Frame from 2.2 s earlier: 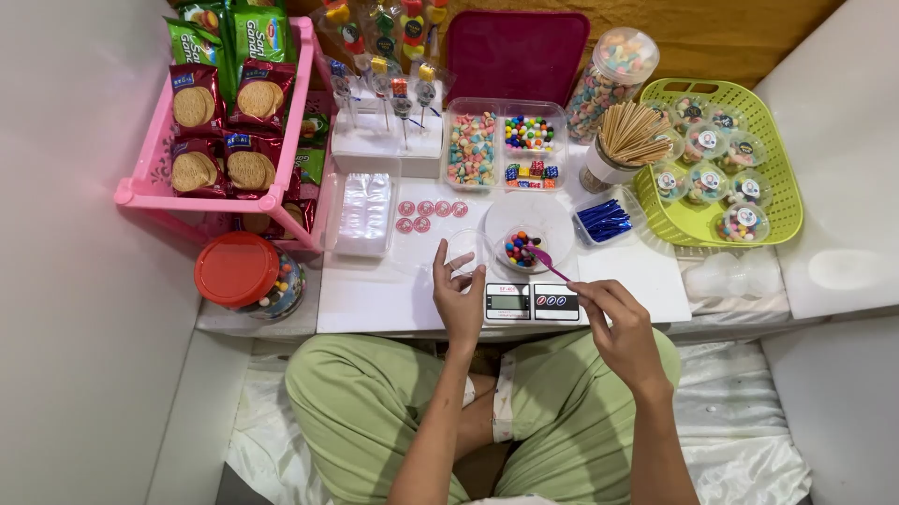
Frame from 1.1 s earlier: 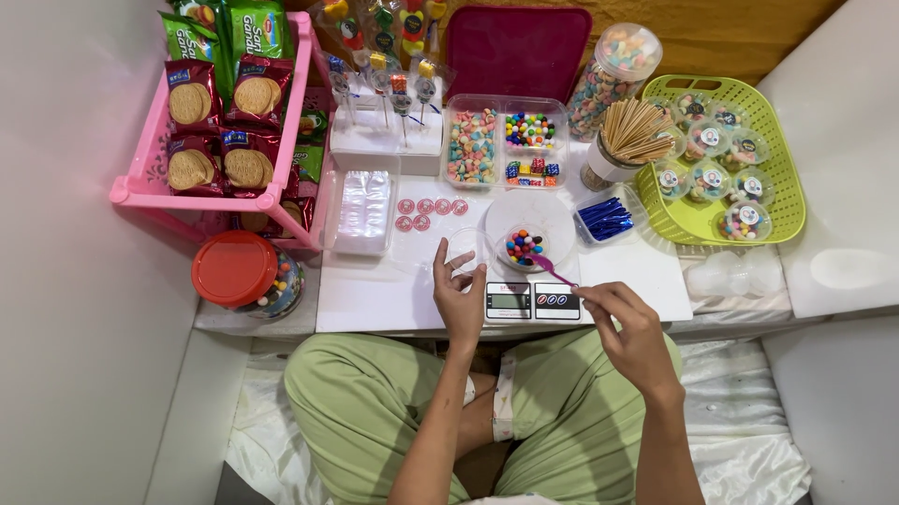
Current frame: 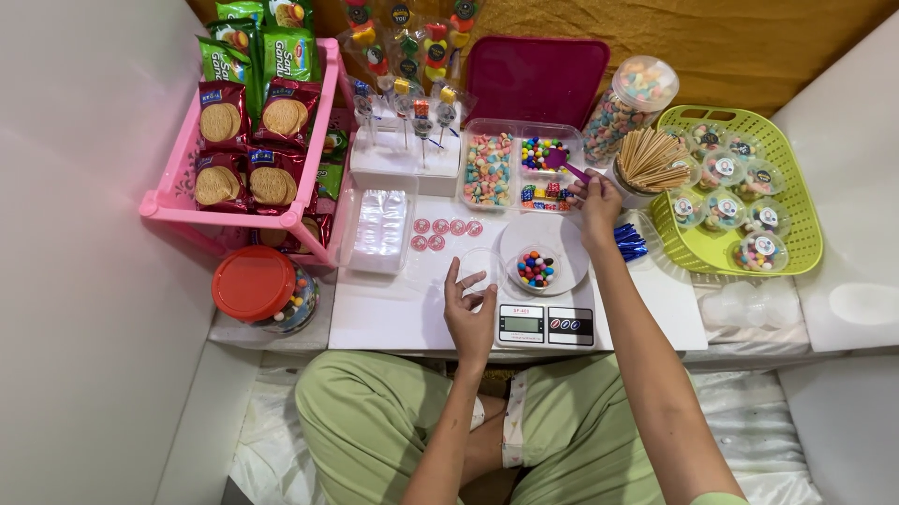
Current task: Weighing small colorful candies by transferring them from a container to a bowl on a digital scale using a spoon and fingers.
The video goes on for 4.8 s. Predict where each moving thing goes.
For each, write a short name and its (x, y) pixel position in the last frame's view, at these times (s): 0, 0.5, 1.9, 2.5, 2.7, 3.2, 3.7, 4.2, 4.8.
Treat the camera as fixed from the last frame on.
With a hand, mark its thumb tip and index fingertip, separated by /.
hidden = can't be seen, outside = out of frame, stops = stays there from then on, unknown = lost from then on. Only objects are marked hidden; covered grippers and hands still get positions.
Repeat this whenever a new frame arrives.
purple plastic spoon: (569, 167) (566, 168) (590, 220) (579, 277) (577, 277) (595, 203) (567, 164) stops
left hand: (493, 290)/(454, 259) (494, 289)/(455, 259) (492, 286)/(453, 255) (494, 286)/(454, 255) (494, 285)/(455, 255) (497, 283)/(444, 253) (527, 276)/(521, 249) (539, 286)/(537, 267) (554, 279)/(538, 268)
right hand: (599, 178)/(588, 169) (600, 179)/(590, 172) (644, 239)/(627, 230) (625, 299)/(611, 288) (618, 305)/(606, 292) (631, 231)/(619, 213) (576, 177)/(582, 165) (575, 221)/(568, 211) (566, 252)/(562, 244)

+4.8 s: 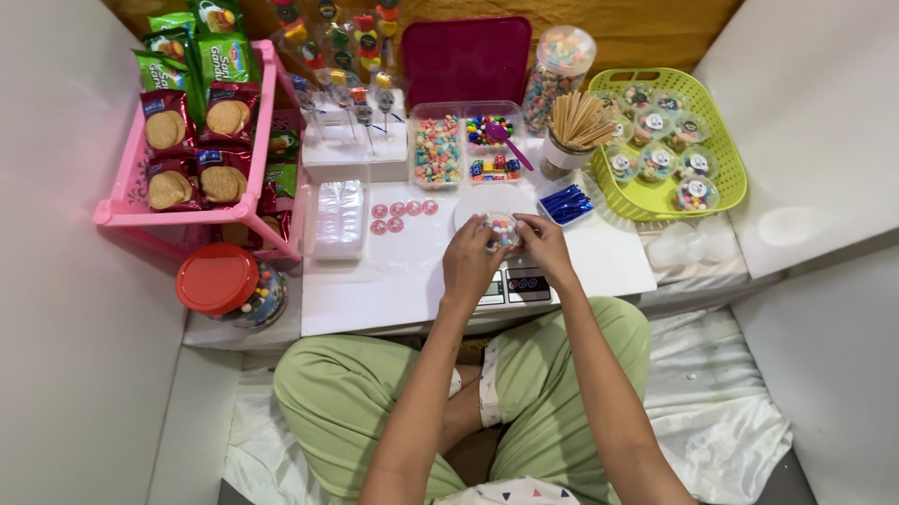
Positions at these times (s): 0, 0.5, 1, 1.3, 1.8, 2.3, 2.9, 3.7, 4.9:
left hand: (510, 248)/(494, 240) (507, 244)/(493, 202) (505, 245)/(489, 200) (507, 246)/(492, 202) (507, 247)/(492, 203) (505, 247)/(495, 203) (505, 247)/(491, 204) (483, 229)/(478, 228) (480, 229)/(482, 220)
right hand: (519, 222)/(515, 216) (518, 220)/(512, 214) (516, 213)/(512, 212) (516, 213)/(510, 215) (514, 214)/(509, 214) (513, 208)/(507, 216) (510, 209)/(507, 220) (510, 214)/(506, 218) (502, 210)/(507, 227)

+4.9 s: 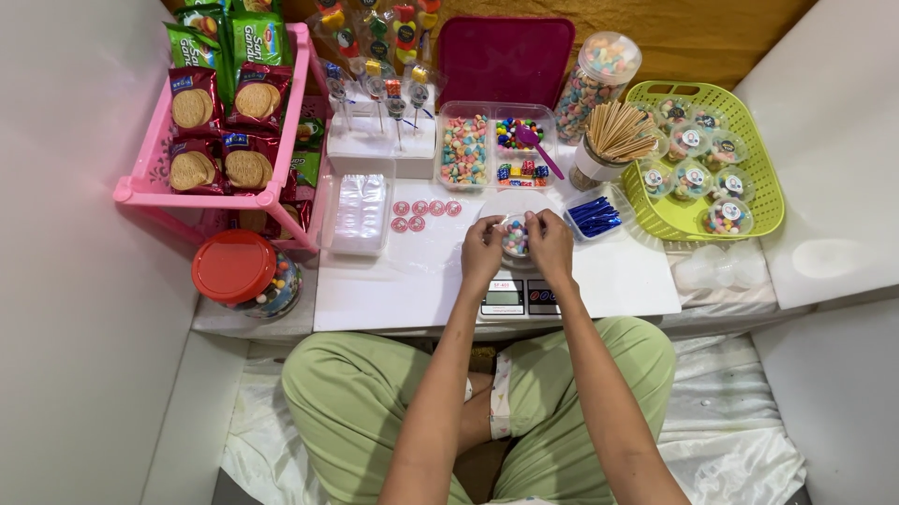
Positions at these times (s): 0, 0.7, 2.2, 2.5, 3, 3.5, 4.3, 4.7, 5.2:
round pink sticker: (417, 224) (417, 224) (417, 224) hidden hidden hidden hidden (427, 216) (461, 278)
left hand: (502, 230)/(505, 221) (523, 258)/(503, 214) (431, 255)/(423, 235) (436, 262)/(411, 218) (422, 257)/(412, 195) (420, 251)/(407, 196) (437, 262)/(406, 201) (438, 262)/(427, 242) (434, 257)/(431, 251)
right hand: (527, 213)/(529, 230) (527, 216)/(519, 212) (457, 234)/(453, 225) (426, 230)/(424, 215) (427, 223)/(429, 218) (424, 223)/(426, 219) (438, 212)/(439, 208) (437, 215)/(438, 211) (472, 279)/(474, 276)

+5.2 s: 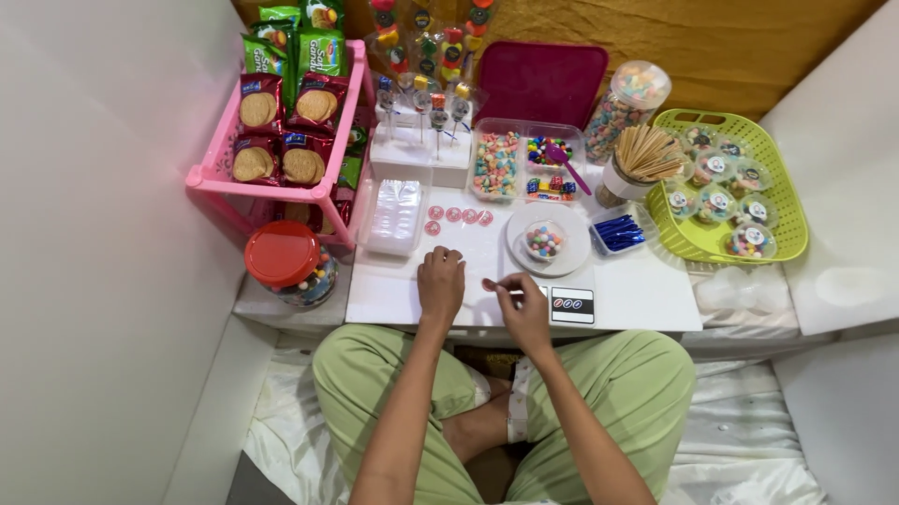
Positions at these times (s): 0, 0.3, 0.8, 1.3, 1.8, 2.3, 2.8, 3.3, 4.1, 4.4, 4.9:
clear lidded cup of colorful candies: (544, 241) (544, 241) (544, 241) (541, 240) (539, 242) (541, 245) (541, 247) (545, 243) (548, 247) (623, 225) (711, 228)
round pink sticker: (489, 285) (547, 267) (550, 238) (544, 236) (546, 238) (548, 239) (548, 238) (548, 238) (553, 241) (631, 223) (716, 225)
left hand: (461, 265)/(459, 260) (509, 255)/(497, 236) (558, 256)/(537, 213) (549, 259)/(540, 220) (548, 259)/(542, 228) (549, 260)/(543, 233) (550, 260)/(544, 234) (553, 261)/(543, 232) (565, 266)/(533, 217) (558, 275)/(540, 248) (547, 274)/(535, 250)
right hand: (498, 288)/(500, 286) (556, 267)/(558, 263) (558, 239)/(560, 232) (553, 238)/(551, 231) (549, 242)/(552, 228) (555, 243)/(548, 233) (562, 248)/(549, 237) (568, 253)/(549, 250) (566, 248)/(569, 231) (644, 232)/(651, 216) (730, 236)/(735, 220)

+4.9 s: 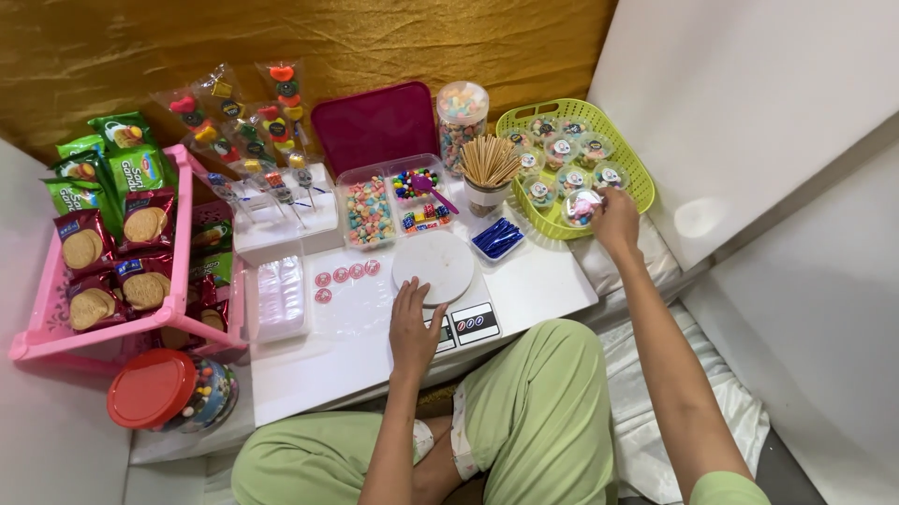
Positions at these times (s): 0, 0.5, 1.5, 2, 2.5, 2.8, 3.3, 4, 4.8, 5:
right hand: (598, 209)/(597, 194) (593, 208)/(595, 200) (571, 214)/(587, 208) (571, 212)/(589, 201) (570, 209)/(579, 189) (569, 208)/(578, 188) (551, 211)/(543, 202) (562, 207)/(544, 195) (613, 242)/(615, 237) (613, 271)/(609, 263)

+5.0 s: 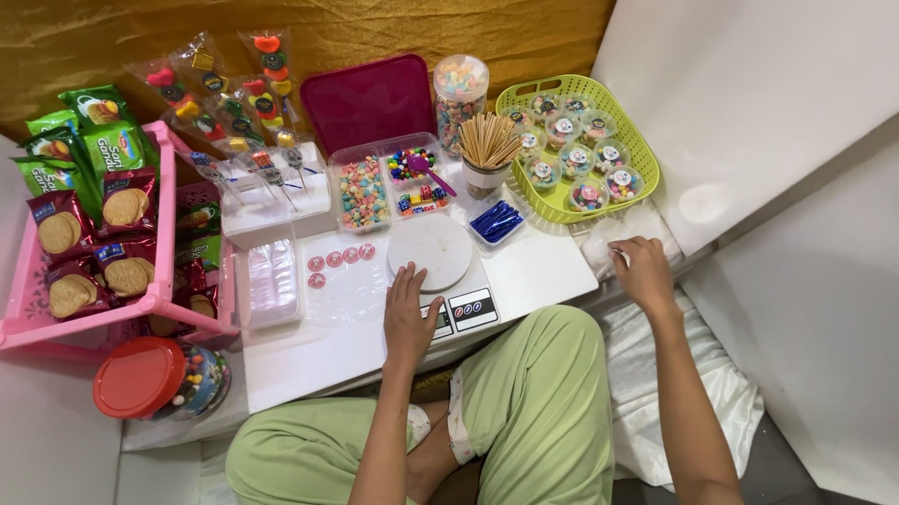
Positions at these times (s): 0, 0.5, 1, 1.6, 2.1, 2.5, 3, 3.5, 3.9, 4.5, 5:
empty clear lidded cup: hidden (607, 243) (606, 242) (620, 249) (645, 238) (623, 232) (431, 272) (418, 264) (419, 266) (420, 253) (420, 253)
left hand: (442, 299)/(426, 272) (442, 299)/(426, 272) (441, 299)/(426, 272) (441, 300)/(426, 273) (441, 299)/(425, 272) (443, 300)/(426, 273) (462, 298)/(418, 253) (444, 277)/(403, 249) (449, 286)/(401, 254) (380, 268)/(379, 258) (373, 270)/(374, 258)
right hand: (613, 257)/(609, 248) (615, 260)/(609, 255) (614, 256)/(610, 251) (620, 255)/(622, 250) (672, 237)/(670, 230) (643, 240)/(642, 236) (462, 281)/(451, 287) (453, 211)/(449, 206) (440, 252)/(436, 246) (443, 205)/(443, 205) (458, 189)/(456, 180)

